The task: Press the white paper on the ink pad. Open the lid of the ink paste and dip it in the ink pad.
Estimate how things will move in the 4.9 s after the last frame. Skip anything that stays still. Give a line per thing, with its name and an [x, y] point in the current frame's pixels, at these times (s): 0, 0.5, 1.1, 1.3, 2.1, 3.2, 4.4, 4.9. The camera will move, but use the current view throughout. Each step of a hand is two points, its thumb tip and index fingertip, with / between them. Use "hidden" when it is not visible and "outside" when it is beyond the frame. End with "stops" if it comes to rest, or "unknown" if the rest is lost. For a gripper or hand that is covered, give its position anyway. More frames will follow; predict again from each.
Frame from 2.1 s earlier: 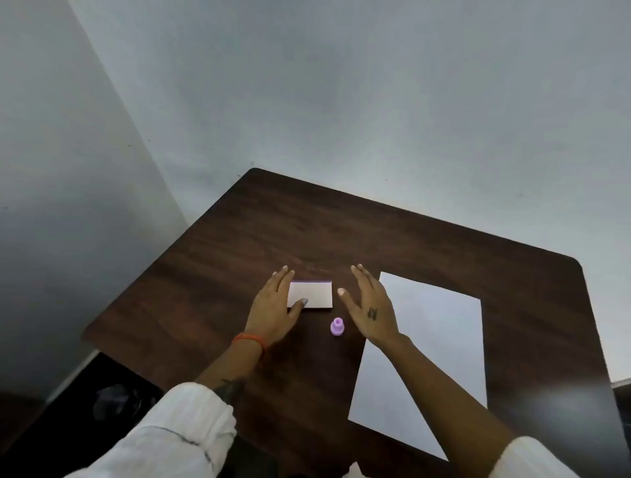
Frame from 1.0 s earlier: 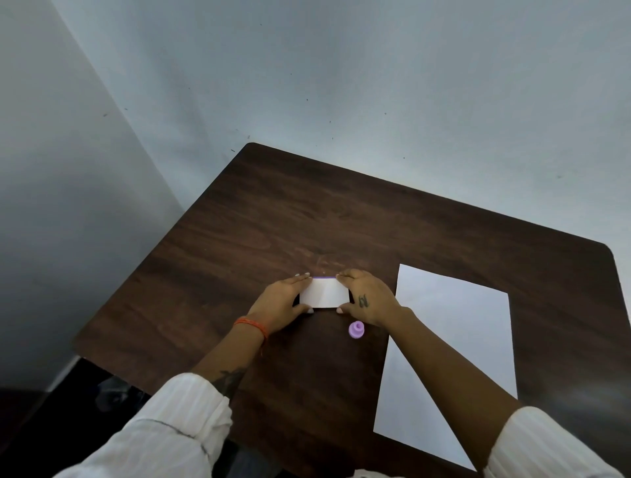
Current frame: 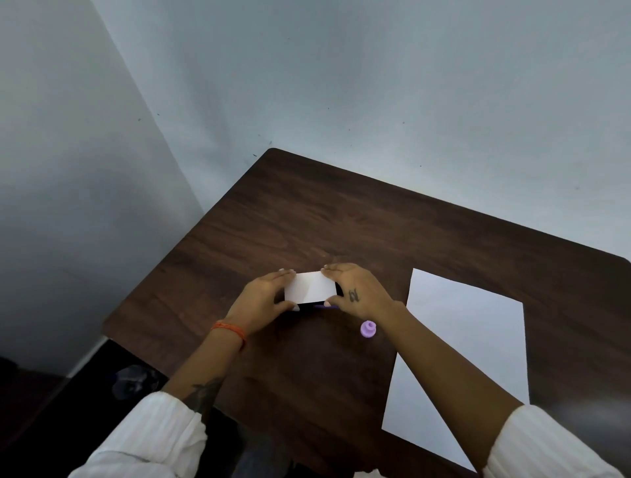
white rectangular ink pad lid: [310, 288] [278, 307] stops
small lilac stamp: [369, 328] [369, 328] [369, 328] [369, 328] [372, 324] [376, 327] [388, 324] [388, 324]
left hand: [294, 301]/[293, 266] [269, 328]/[262, 290] [296, 312]/[291, 273] [336, 316]/[329, 276] [371, 335]/[370, 314] [371, 332]/[368, 316] [370, 335]/[368, 322] [358, 330]/[352, 302]
right hand: [326, 300]/[322, 264] [296, 318]/[288, 284] [311, 299]/[311, 266] [345, 290]/[352, 264] [367, 321]/[369, 319] [372, 320]/[377, 315] [384, 319]/[387, 318] [385, 320]/[387, 317]

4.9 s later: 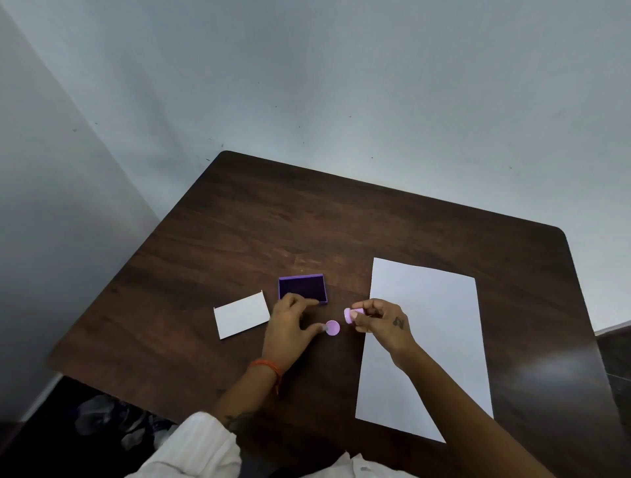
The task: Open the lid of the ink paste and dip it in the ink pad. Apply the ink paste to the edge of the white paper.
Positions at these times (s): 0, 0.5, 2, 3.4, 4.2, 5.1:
small lilac stamp: [353, 314] [299, 286] [283, 286] [288, 288] [413, 284] [389, 256]
left hand: [324, 325]/[317, 298] [294, 310]/[279, 265] [291, 306]/[281, 271] [292, 308]/[281, 269] [371, 301]/[370, 269] [379, 301]/[378, 267]
right hand: [349, 311]/[352, 308] [302, 284]/[297, 281] [289, 304]/[282, 270] [292, 289]/[287, 286] [413, 292]/[409, 283] [384, 257]/[390, 254]

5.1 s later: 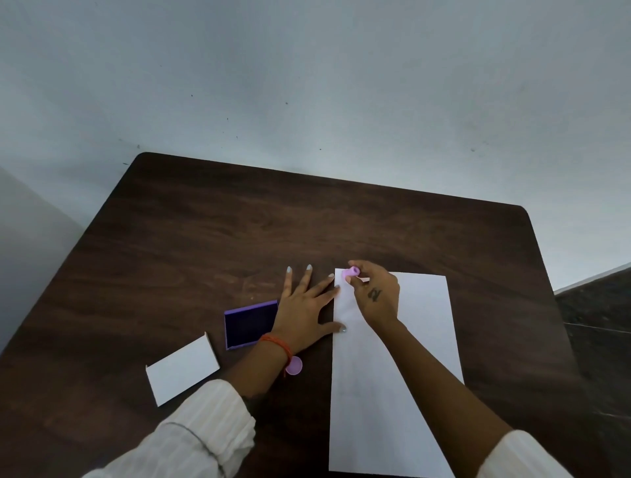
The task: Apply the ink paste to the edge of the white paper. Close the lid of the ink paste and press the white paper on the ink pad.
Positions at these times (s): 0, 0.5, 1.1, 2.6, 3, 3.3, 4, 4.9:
small lilac stamp: [350, 273] [344, 273] [342, 273] [365, 344] [334, 360] [313, 367] [307, 367] [307, 371]
left hand: [344, 322]/[341, 281] [344, 322]/[341, 280] [344, 323]/[342, 280] [307, 381]/[293, 341] [305, 375]/[297, 359] [306, 376]/[302, 356] [298, 376]/[296, 356] [302, 382]/[298, 359]
right hand: [345, 270]/[352, 263] [339, 275]/[345, 265] [338, 272]/[345, 262] [368, 342]/[358, 338] [336, 359]/[331, 354] [305, 362]/[311, 351] [299, 369]/[300, 356] [307, 367]/[306, 358]

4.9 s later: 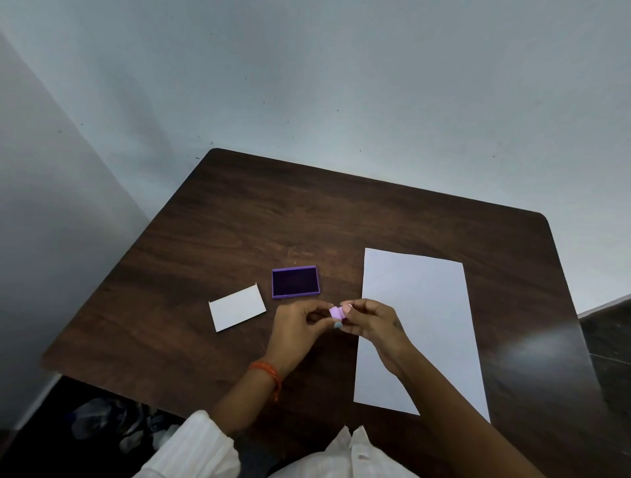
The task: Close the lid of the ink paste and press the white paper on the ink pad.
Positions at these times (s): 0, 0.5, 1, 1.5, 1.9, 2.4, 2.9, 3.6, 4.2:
white rectangular ink pad lid: [237, 307] [237, 307] [237, 307] [237, 307] [237, 307] [237, 307] [237, 308] [257, 286] [298, 277]
left hand: [336, 319]/[333, 303] [335, 320]/[333, 303] [336, 319]/[334, 303] [328, 326]/[327, 297] [325, 328]/[322, 300] [285, 314]/[278, 287] [234, 330]/[212, 288] [248, 304]/[239, 265] [286, 292]/[283, 256]
right hand: [341, 308]/[339, 305] [341, 307]/[339, 306] [336, 310]/[336, 306] [337, 302]/[336, 310] [330, 301]/[333, 304] [297, 289]/[303, 265] [249, 323]/[240, 284] [268, 296]/[262, 261] [305, 287]/[305, 256]

